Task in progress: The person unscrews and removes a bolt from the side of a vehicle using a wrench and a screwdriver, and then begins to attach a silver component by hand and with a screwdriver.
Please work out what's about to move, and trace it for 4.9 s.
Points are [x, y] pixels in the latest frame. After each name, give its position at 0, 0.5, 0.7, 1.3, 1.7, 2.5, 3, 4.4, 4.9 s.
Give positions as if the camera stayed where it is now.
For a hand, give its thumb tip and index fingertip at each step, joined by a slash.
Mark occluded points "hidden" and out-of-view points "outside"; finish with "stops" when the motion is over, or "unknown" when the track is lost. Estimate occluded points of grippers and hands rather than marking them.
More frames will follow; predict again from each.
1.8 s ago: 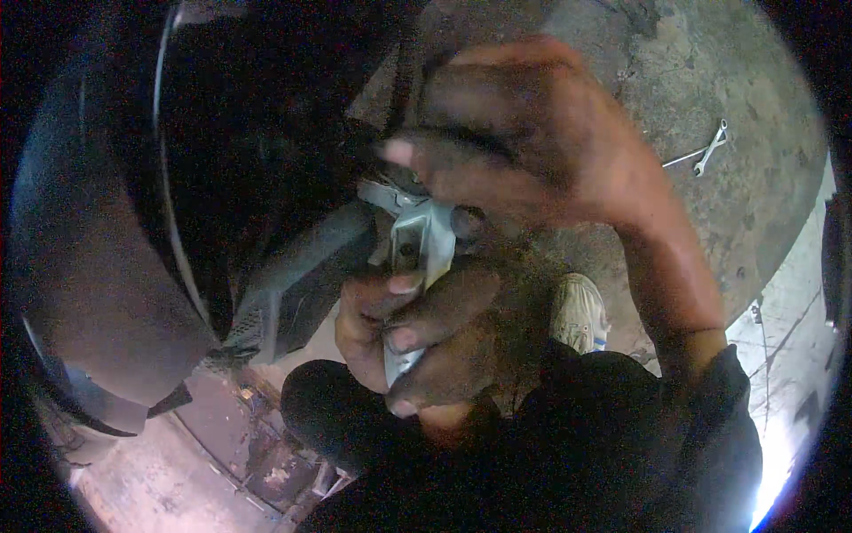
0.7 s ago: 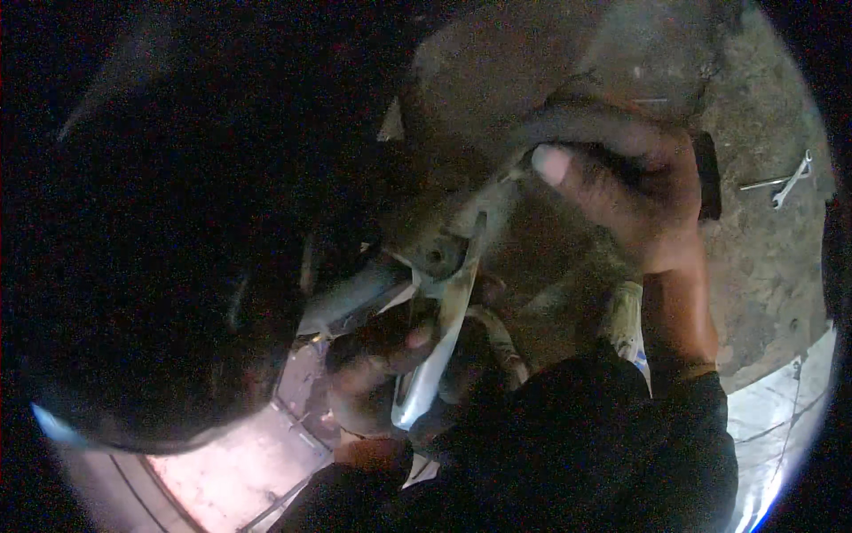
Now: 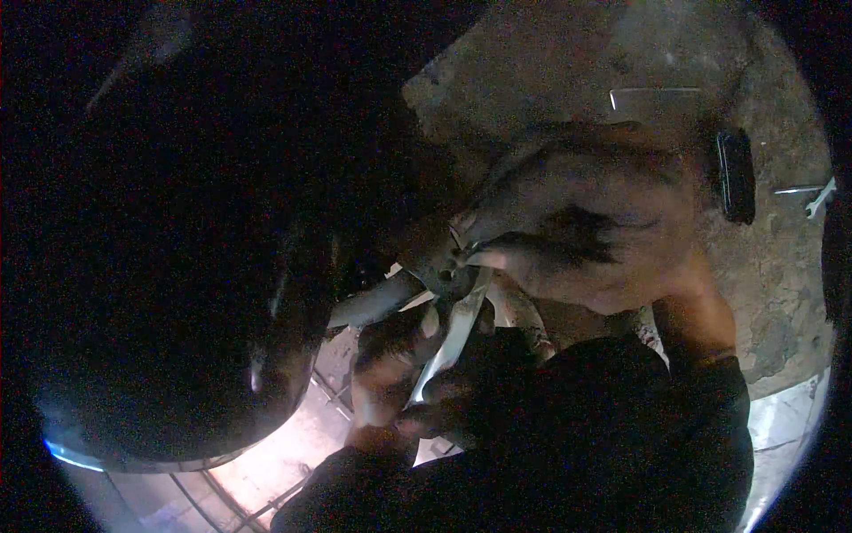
silver folding footpeg: [450, 333] [453, 342] [437, 338] [431, 348] [434, 346] [383, 335] [406, 339] [407, 334] [422, 305]
small dark bolt: [459, 240] [462, 243] [456, 243] [443, 256] [480, 114] [461, 186] [490, 129] hidden hidden
left hand: [398, 324]/[452, 266] [409, 306]/[461, 254] [402, 298]/[454, 246] [387, 316]/[441, 263] [389, 314]/[438, 264] [300, 419]/[329, 359] [429, 335]/[400, 284] [438, 310]/[401, 279] [445, 306]/[408, 280]
right hand: [499, 245]/[501, 217] [496, 245]/[498, 226] [498, 240]/[494, 220] [474, 253]/[477, 238] [533, 138]/[563, 86] [473, 226]/[483, 178] [542, 157]/[569, 109] [465, 284]/[453, 265] [481, 279]/[486, 265]

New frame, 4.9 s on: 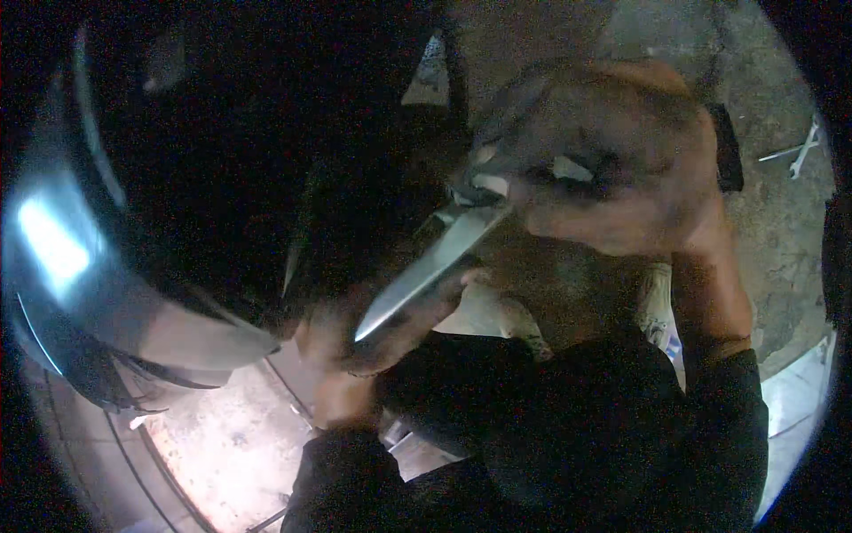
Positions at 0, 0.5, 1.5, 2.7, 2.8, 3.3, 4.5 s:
silver folding footpeg: [429, 266] [443, 240] [439, 246] [439, 243] [433, 250] [446, 238] [431, 240]
left hand: [454, 265]/[413, 239] [460, 259]/[403, 237] [474, 262]/[417, 229] [469, 256]/[421, 226] [465, 263]/[415, 237] [477, 255]/[421, 226] [461, 256]/[412, 228]
right hand: [505, 187]/[511, 161] [540, 160]/[515, 114] [490, 141]/[529, 103] [519, 115]/[565, 97] [482, 154]/[521, 118] [476, 150]/[535, 130] [452, 163]/[533, 124]

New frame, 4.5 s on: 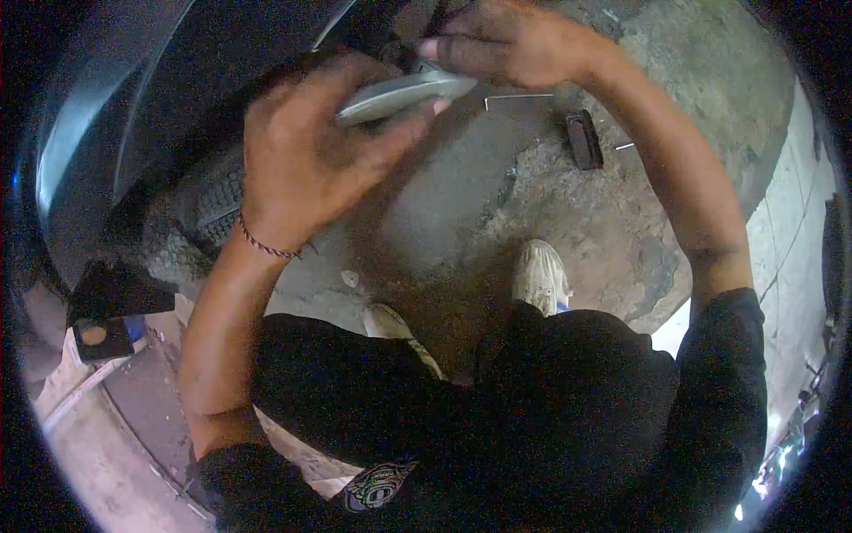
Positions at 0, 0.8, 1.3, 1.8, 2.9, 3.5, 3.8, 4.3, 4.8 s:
L-shaped hex key: [518, 96] [518, 96] [507, 98] [500, 99] [521, 53] [491, 17] [490, 16] [489, 14] [497, 15]
right hand: [430, 51]/[472, 62] [438, 57]/[476, 62] [496, 120]/[491, 104] [513, 96]/[508, 79] [532, 22]/[516, 16] outside outside outside outside

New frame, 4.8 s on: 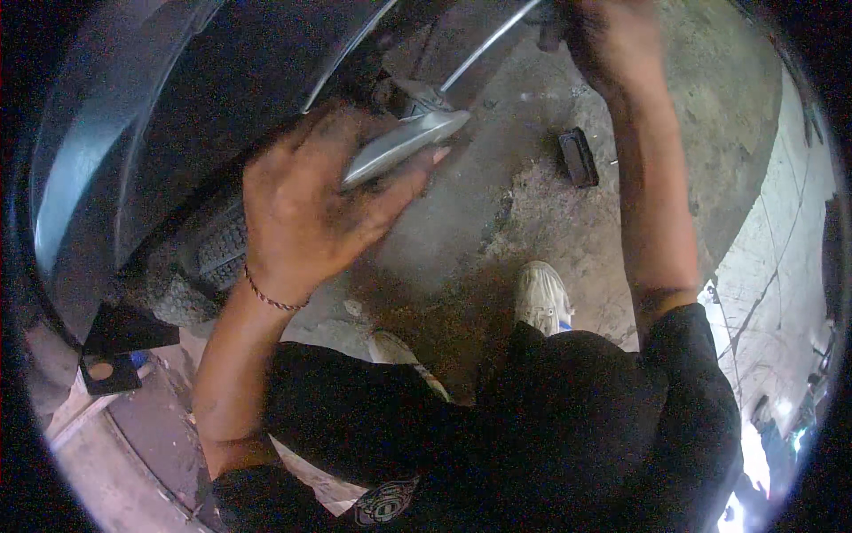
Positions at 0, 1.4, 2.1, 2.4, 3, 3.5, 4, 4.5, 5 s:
silver folding footpeg: [403, 144] [405, 138] [401, 139] [407, 132] [407, 133] [426, 123] [408, 170] stops
L-shaped hex key: [490, 40] [484, 48] [476, 54] [476, 55] [480, 59] [492, 54] [490, 30] [505, 15] [473, 22]
left hand: [426, 163]/[387, 133] [419, 159]/[385, 124] [414, 175]/[375, 132] [422, 172]/[381, 128] [413, 175]/[378, 135] [415, 191]/[393, 138] [542, 66]/[555, 86] [465, 38]/[505, 25] [477, 58]/[496, 39]
right hand: outside outside outside outside outside outside outside outside [569, 12]/outside

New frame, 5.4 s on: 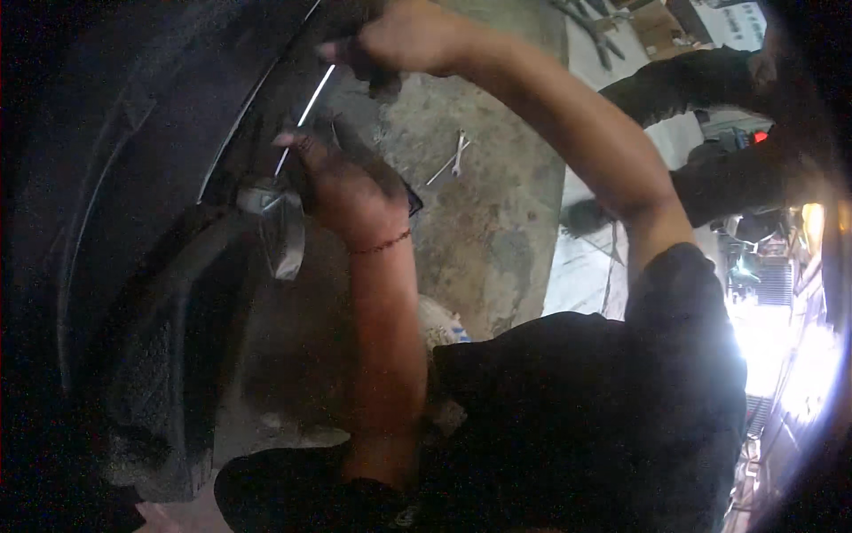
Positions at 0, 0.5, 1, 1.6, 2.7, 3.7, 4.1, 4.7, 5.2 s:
L-shaped hex key: [307, 111] [308, 107] [342, 76] [305, 114] [309, 108] [287, 105] [301, 118] [317, 102] [311, 141]
left hand: [284, 143]/[309, 117] [289, 136]/[309, 115] [313, 102]/[331, 87] [277, 149]/[292, 118] [290, 140]/[302, 117] [269, 147]/[279, 118] [270, 145]/[297, 112] [299, 134]/[327, 112] [329, 159]/[345, 134]
right hand: [323, 65]/[336, 57] [370, 47]/[351, 44] [409, 23]/[377, 16] [364, 56]/[343, 50] [357, 43]/[344, 41] [343, 53]/[307, 30] [346, 47]/[347, 46] [351, 20]/[339, 23] [311, 125]/[318, 114]

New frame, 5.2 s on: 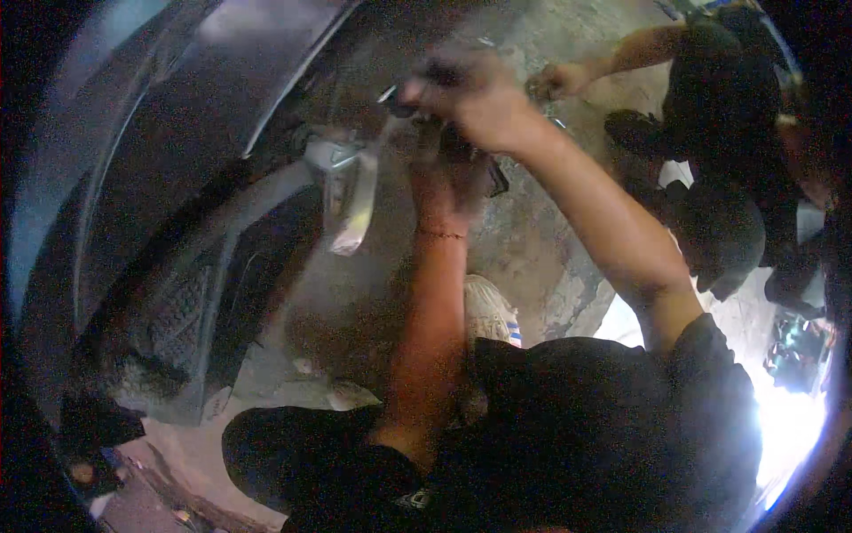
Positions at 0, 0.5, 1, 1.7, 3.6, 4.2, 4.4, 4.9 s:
L-shaped hex key: [395, 107] [358, 121] [366, 111] [345, 121] [368, 109] [367, 112] stops
left hand: [415, 126]/[435, 102] [366, 162]/[380, 137] [356, 162]/[362, 134] [336, 175]/[351, 144] [322, 178]/[357, 128] [326, 178]/[347, 137] [329, 176]/[355, 139] [353, 166]/[365, 143]
right hand: [394, 92]/[404, 80] [392, 115]/[386, 95] [376, 109]/[361, 94] [373, 117]/[351, 101] [388, 103]/[376, 92] [383, 112]/[367, 91] [388, 109]/[370, 89] [389, 106]/[367, 94]

